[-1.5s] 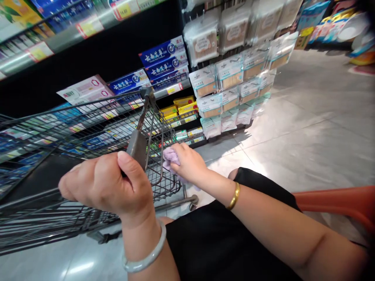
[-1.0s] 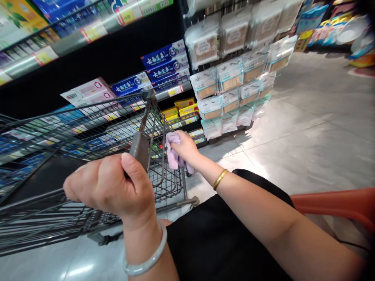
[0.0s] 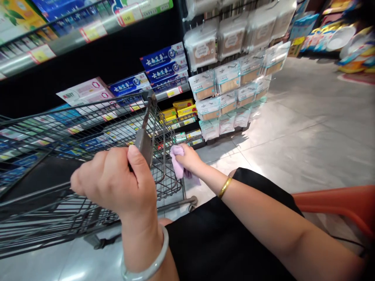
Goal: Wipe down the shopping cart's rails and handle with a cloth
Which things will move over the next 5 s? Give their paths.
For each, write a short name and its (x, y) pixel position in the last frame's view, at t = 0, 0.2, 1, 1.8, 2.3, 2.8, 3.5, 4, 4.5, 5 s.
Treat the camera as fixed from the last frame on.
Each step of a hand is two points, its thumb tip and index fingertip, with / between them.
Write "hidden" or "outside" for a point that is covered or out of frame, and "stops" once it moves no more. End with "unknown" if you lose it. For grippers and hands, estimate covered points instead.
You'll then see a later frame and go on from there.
black wire shopping cart: (94, 147) (89, 150) (97, 170) (92, 165) (92, 169) (84, 170) (84, 171) (85, 170) (81, 171) (84, 166)
light purple cloth: (177, 161) (178, 156) (192, 145) (196, 132) (196, 136) (188, 131) (162, 119) (166, 124) (162, 144) (169, 142)
left hand: (134, 150)/(132, 169) (148, 141)/(144, 155) (149, 135)/(146, 124) (140, 122)/(143, 123) (129, 127)/(127, 122) (129, 128)/(129, 123) (123, 127)/(129, 124) (124, 126)/(129, 122) (118, 130)/(128, 121) (129, 139)/(139, 137)
right hand: (177, 158)/(175, 149) (177, 152)/(175, 144) (192, 138)/(190, 130) (196, 129)/(197, 117) (196, 134)/(195, 122) (188, 138)/(185, 127) (165, 133)/(154, 122) (170, 136)/(159, 124) (172, 149)/(160, 144) (175, 148)/(165, 141)

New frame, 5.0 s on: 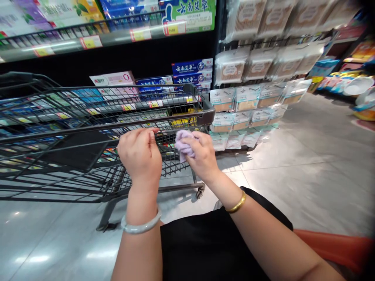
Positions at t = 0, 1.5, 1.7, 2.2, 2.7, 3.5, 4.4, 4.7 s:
black wire shopping cart: (110, 147) (109, 147) (111, 145) (111, 149) (108, 149) (94, 149) (45, 159) (44, 158)
light purple cloth: (184, 144) (183, 150) (189, 145) (180, 165) (195, 150) (186, 139) (152, 122) (151, 120)
left hand: (153, 132)/(160, 132) (151, 140)/(156, 141) (157, 146)/(161, 147) (161, 147)/(165, 147) (162, 147)/(167, 146) (132, 147)/(140, 147) (100, 128)/(107, 128) (96, 119)/(102, 122)
right hand: (188, 150)/(181, 142) (189, 158)/(180, 150) (191, 154)/(185, 146) (185, 168)/(178, 164) (200, 157)/(192, 150) (190, 145)/(185, 137) (156, 132)/(142, 122) (154, 129)/(141, 121)

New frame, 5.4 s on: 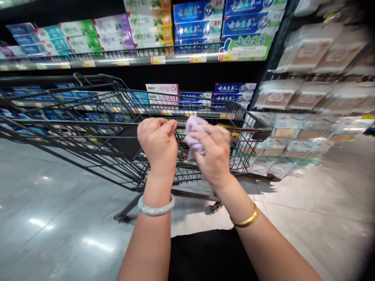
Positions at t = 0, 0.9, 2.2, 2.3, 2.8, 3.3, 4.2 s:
black wire shopping cart: (134, 142) (148, 139) (147, 146) (146, 145) (155, 145) stops
light purple cloth: (195, 134) (226, 135) (211, 151) (208, 154) (223, 150) (227, 151) (206, 161)
left hand: (175, 122)/(177, 125) (194, 125)/(197, 122) (188, 126)/(191, 124) (188, 127)/(191, 125) (199, 127)/(204, 123) stops
right hand: (198, 142)/(190, 134) (222, 143)/(219, 136) (212, 158)/(207, 155) (211, 160)/(205, 157) (220, 159)/(217, 155) (224, 159)/(222, 154) (206, 172)/(201, 165)

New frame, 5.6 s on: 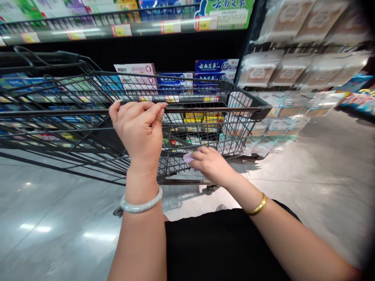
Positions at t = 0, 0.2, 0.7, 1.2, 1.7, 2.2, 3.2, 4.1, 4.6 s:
black wire shopping cart: (115, 135) (114, 135) (96, 125) (68, 129) (41, 135) (39, 133) (35, 138) (49, 142) (50, 145)
light purple cloth: (189, 158) (192, 165) (200, 111) (157, 111) (153, 118) (135, 130) (157, 126) (157, 144) (162, 150)
left hand: (165, 108)/(167, 106) (163, 108)/(168, 105) (154, 111)/(162, 102) (128, 109)/(136, 110) (124, 113)/(134, 110) (114, 117)/(130, 113) (118, 114)/(126, 109) (122, 111)/(131, 111) (122, 113)/(131, 112)
right hand: (192, 168)/(187, 163) (194, 170)/(193, 170) (198, 125)/(192, 112) (159, 126)/(149, 112) (155, 132)/(144, 119) (143, 143)/(127, 135) (158, 138)/(146, 133) (161, 157)/(154, 154) (165, 163)/(161, 161)

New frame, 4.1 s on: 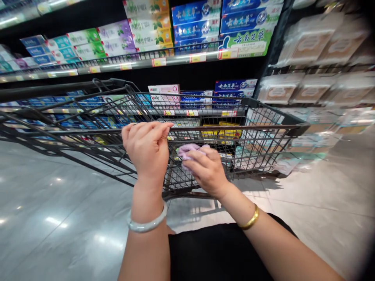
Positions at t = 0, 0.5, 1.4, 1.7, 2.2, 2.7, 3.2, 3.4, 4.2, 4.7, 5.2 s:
black wire shopping cart: (123, 147) (123, 149) (119, 148) (157, 149) (140, 178) (116, 181) (103, 193) (84, 202) outside outside outside
light purple cloth: (187, 153) (190, 158) (196, 173) (200, 183) (179, 160) (108, 158) (119, 184) (69, 204) outside outside outside
left hand: (169, 126)/(173, 125) (169, 127)/(173, 126) (166, 127)/(170, 126) (158, 132)/(164, 132) (138, 156)/(152, 148) (74, 156)/(91, 152) (57, 170)/(81, 163) (39, 176)/(70, 164) outside outside outside
right hand: (190, 164)/(184, 161) (192, 170)/(188, 168) (196, 185)/(189, 181) (202, 196)/(196, 193) (180, 183)/(167, 179) (101, 172)/(98, 158) (119, 193)/(98, 173) (55, 206)/(41, 181) outside outside outside

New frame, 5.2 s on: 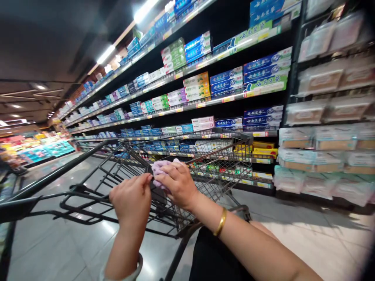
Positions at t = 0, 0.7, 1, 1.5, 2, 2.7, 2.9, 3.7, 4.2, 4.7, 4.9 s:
black wire shopping cart: (141, 172) (169, 168) (178, 164) (182, 164) (182, 165) (182, 167) (182, 167) (183, 167) (184, 168) stops
light purple cloth: (159, 172) (199, 173) (198, 178) (200, 179) (195, 183) (206, 179) (194, 182) (208, 200) (206, 200) (199, 201) (207, 207)
left hand: (148, 177)/(149, 177) (171, 174)/(168, 175) (180, 170)/(175, 168) (182, 171)/(176, 168) (183, 170)/(176, 170) (184, 171)/(178, 168) stops
right hand: (163, 185)/(156, 177) (198, 180)/(196, 171) (197, 181)/(194, 172) (198, 182)/(198, 172) (195, 189)/(195, 178) (206, 183)/(204, 173) (196, 188)/(194, 178) (208, 200)/(204, 191) (209, 195)/(207, 186) (202, 199)/(200, 188) (207, 202)/(205, 192)

